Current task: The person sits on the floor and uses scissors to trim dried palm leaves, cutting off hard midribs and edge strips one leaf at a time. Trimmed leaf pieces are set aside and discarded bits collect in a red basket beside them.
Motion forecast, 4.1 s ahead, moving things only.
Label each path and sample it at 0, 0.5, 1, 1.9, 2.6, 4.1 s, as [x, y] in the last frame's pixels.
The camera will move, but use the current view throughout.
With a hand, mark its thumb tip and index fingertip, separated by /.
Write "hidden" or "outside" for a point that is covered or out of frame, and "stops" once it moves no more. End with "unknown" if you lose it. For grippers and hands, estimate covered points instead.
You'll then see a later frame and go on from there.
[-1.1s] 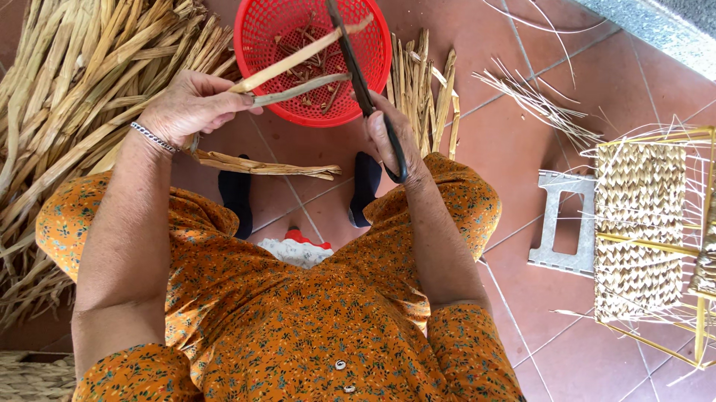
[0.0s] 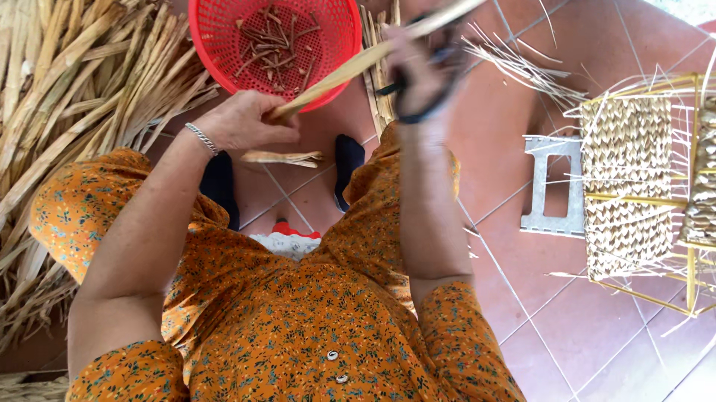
black scissors: [436, 61] [669, 267] [497, 299] [457, 310] [412, 49] [347, 54]
dried palm leaf strip: [352, 67] [531, 143] [433, 217] hidden hidden hidden
left hand: [290, 135]/[291, 120] [368, 103]/[368, 91] unknown
right hand: [398, 40]/[418, 23] [666, 237]/[672, 232] [484, 283]/[500, 288] [455, 292]/[451, 298] [437, 51]/[403, 51] [315, 63]/[327, 40]

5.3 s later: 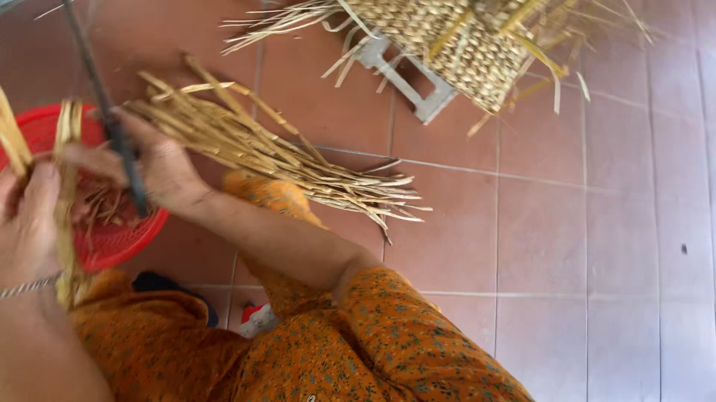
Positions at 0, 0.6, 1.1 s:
black scissors: [113, 128] [111, 136] [81, 148]
dried palm leaf strip: [66, 184] outside [20, 176]
left hand: [54, 177]/[62, 173] outside/[10, 126] outside/[20, 157]
right hand: [97, 133]/[95, 122] [104, 131]/[114, 149] [73, 151]/[86, 157]

